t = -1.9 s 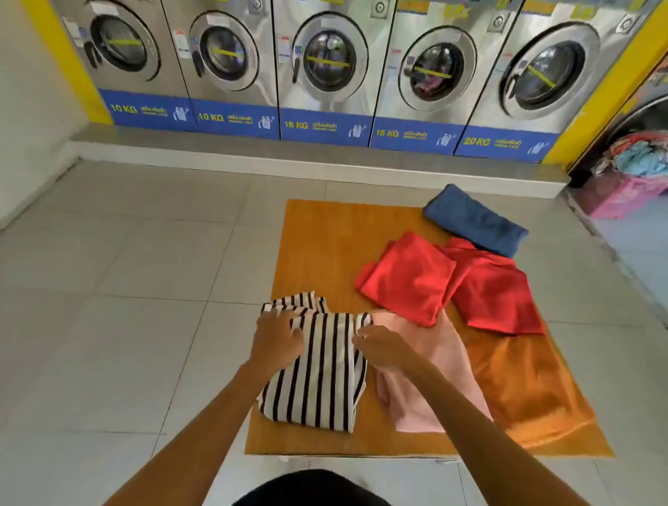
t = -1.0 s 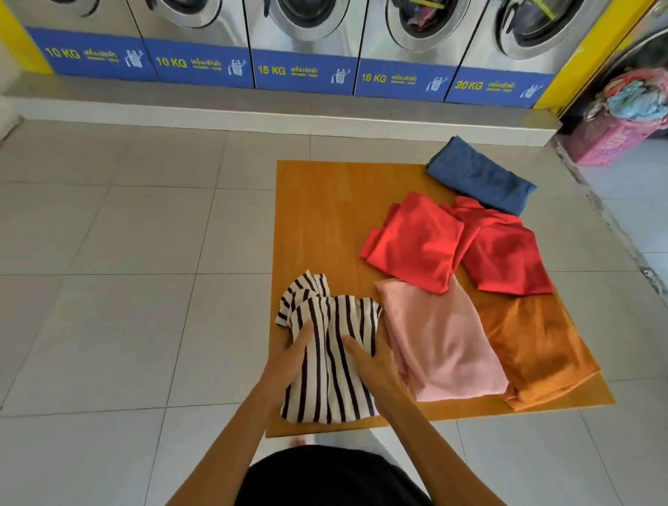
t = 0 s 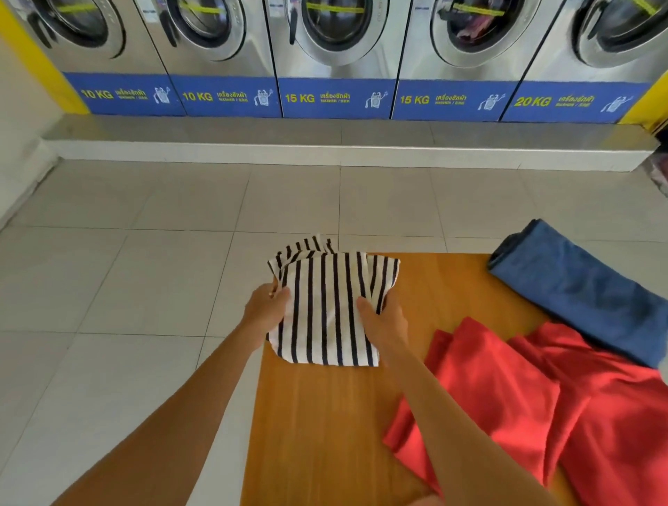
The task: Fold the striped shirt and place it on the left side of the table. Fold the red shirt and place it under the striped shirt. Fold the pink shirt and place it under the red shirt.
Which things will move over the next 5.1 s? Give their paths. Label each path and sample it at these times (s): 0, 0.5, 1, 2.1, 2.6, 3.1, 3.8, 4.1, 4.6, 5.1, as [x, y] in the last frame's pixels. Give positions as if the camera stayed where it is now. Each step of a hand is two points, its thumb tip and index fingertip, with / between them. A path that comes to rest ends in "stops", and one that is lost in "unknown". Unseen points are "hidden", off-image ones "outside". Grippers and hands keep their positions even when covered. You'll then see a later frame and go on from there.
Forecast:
red folded shirt: [488, 402] [488, 402] [488, 402] [340, 457] [323, 451] [330, 435] [325, 442] stops
pink shirt: [426, 501] [426, 501] [426, 501] [426, 501] [426, 501] [426, 501] outside outside outside outside
left hand: [287, 285]/[282, 285] [286, 294]/[285, 297] [289, 365]/[277, 340] [289, 405]/[277, 397] [287, 414]/[260, 374] [317, 472]/[302, 421] outside outside outside outside
right hand: [360, 295]/[374, 288] [358, 292]/[370, 294] [410, 380]/[409, 364] [359, 504]/[366, 497] [335, 466]/[345, 414] [341, 457]/[350, 409] outside outside outside outside

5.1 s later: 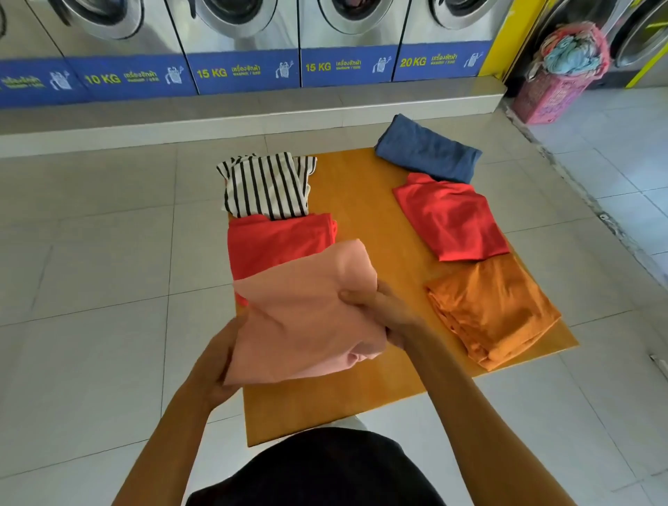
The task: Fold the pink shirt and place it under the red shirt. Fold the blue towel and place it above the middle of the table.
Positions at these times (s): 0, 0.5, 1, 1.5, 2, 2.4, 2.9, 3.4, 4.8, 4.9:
pink shirt: [306, 316] [302, 321] [299, 323] [301, 327] [299, 330] [286, 328] stops
blue folded towel: [428, 150] [428, 150] [428, 150] [428, 150] [428, 150] [428, 150] [428, 150] [428, 150] [356, 156] [359, 154]
left hand: [251, 316]/[263, 318] [263, 307]/[263, 318] [239, 307]/[246, 318] [236, 308]/[258, 337] [240, 329]/[242, 343] [298, 299]/[300, 292] [378, 233]/[377, 235] [402, 162]/[399, 168] [327, 166]/[310, 162] [328, 170]/[313, 161]
right hand: [341, 296]/[344, 284] [332, 305]/[344, 293] [330, 306]/[344, 299] [333, 295]/[347, 301] [350, 313]/[359, 306] [376, 302]/[375, 295] [422, 240]/[420, 238] [478, 170]/[481, 171] [387, 159]/[389, 142] [391, 157]/[391, 147]

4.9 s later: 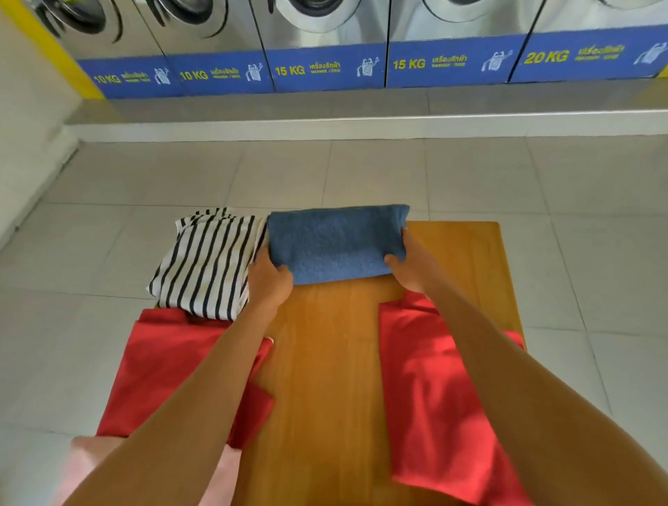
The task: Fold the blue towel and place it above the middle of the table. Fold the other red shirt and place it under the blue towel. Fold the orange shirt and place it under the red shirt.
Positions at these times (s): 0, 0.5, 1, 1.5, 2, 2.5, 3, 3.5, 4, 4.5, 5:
red wrinkled shirt: [438, 396] [454, 397] [400, 384] [338, 342] [342, 339] stops
orange shirt: outside outside outside outside outside outside [330, 478] stops
left hand: [282, 263]/[270, 243] [395, 331]/[386, 302] [376, 360]/[349, 322] [320, 366]/[308, 326] [312, 377]/[295, 327] outside [287, 486]/[308, 431] [271, 492]/[284, 428] [268, 490]/[288, 423] [145, 403]/[157, 377] [137, 368]/[122, 362]
right hand: [385, 257]/[400, 233] [520, 415]/[548, 410] [476, 448]/[526, 435] [365, 355]/[392, 322] [388, 359]/[411, 327] outside [352, 464]/[375, 423] [344, 479]/[364, 434] [342, 480]/[362, 435] [210, 425]/[237, 399] [197, 372]/[231, 372]

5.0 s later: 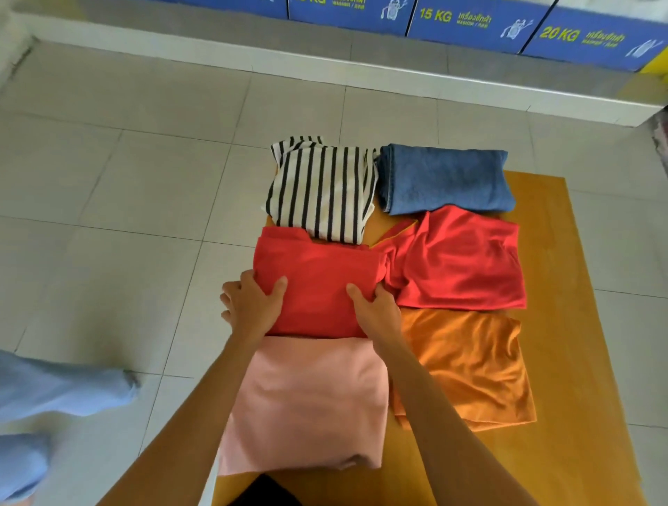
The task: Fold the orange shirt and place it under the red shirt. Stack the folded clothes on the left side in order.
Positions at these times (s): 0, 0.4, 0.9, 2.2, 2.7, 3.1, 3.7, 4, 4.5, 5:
red folded shirt: [316, 286] [308, 280] [322, 166] [342, 233] stops
pink shirt: [308, 403] [308, 403] [308, 403] [307, 396] [308, 364] [310, 171] [321, 150] [322, 167] [338, 169] [338, 169]
left hand: [284, 277]/[253, 274] [271, 263]/[263, 276] [280, 145]/[271, 150] [277, 366]/[240, 356] [285, 334]/[273, 350] [262, 142]/[268, 167] [285, 126]/[283, 152] [286, 156]/[283, 171] [245, 208]/[248, 209] [409, 254]/[389, 248]
right hand: [348, 281]/[361, 286] [342, 271]/[350, 263] [367, 151]/[369, 156] [347, 374]/[366, 386] [356, 335]/[364, 339] [373, 158]/[374, 175] [377, 152]/[380, 156] [370, 169]/[375, 173] [407, 236]/[407, 234] [517, 251]/[524, 260]

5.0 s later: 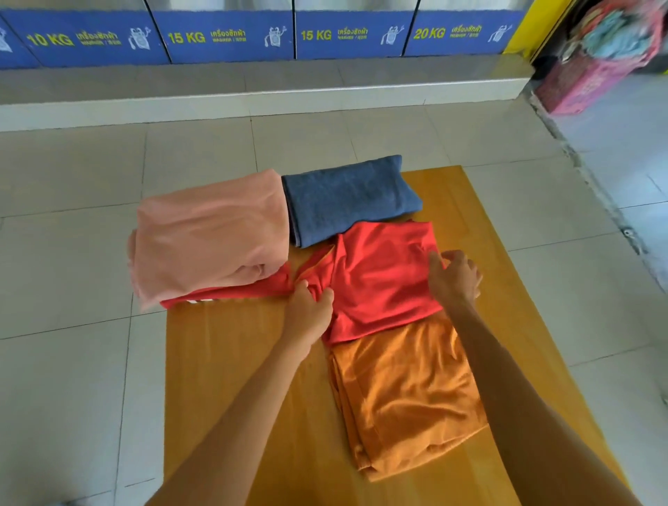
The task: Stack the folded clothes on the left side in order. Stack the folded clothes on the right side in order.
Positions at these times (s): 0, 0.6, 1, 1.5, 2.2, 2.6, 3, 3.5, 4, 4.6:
red wrinkled shirt: [378, 279] [393, 288] [304, 233] [216, 224] [197, 210] [202, 217] [163, 267] stops
orange shirt: [409, 394] [409, 394] [409, 394] [409, 394] [409, 394] [409, 394] [409, 394] [404, 399] [329, 361] [219, 219]
left hand: [328, 286]/[310, 284] [344, 270]/[342, 276] [213, 210]/[232, 214] [152, 217]/[166, 246] [131, 200]/[106, 194] [228, 219]/[216, 195] [271, 267]/[278, 250] [368, 377]/[351, 404] [267, 323]/[265, 321] [153, 211]/[158, 222]
right hand: [432, 252]/[443, 258] [434, 262]/[422, 274] [370, 201]/[357, 193] [263, 207]/[267, 205] [271, 160]/[284, 146] [239, 204]/[239, 181] [334, 255]/[341, 240] [442, 350]/[456, 372] [375, 307]/[373, 314] [257, 187]/[265, 195]

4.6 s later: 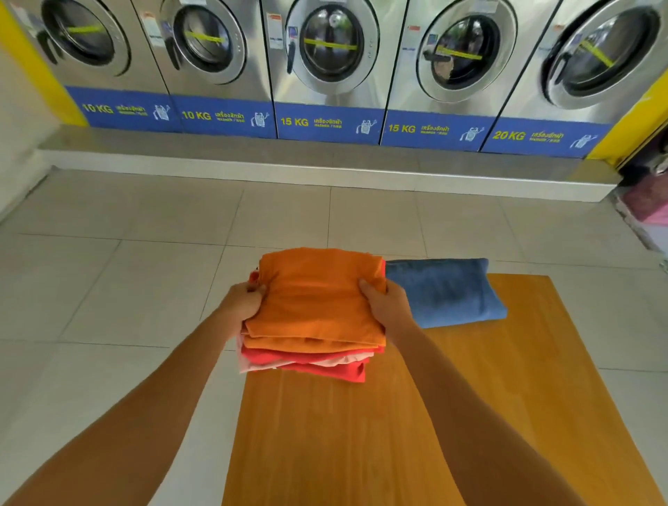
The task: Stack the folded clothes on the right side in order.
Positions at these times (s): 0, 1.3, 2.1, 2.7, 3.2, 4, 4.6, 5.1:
left hand: [265, 280]/[263, 287] [400, 334]/[394, 302] [269, 256]/[263, 265] [261, 266]/[260, 276] [252, 241]/[248, 249] [241, 293]/[235, 277] [363, 271]/[355, 246] [363, 276]/[349, 250]
right hand: [357, 276]/[360, 282] [376, 244]/[381, 265] [302, 265]/[304, 243] [263, 301]/[283, 260] [256, 329]/[283, 263] [320, 280]/[346, 254] [371, 325]/[377, 333] [368, 247]/[370, 266]

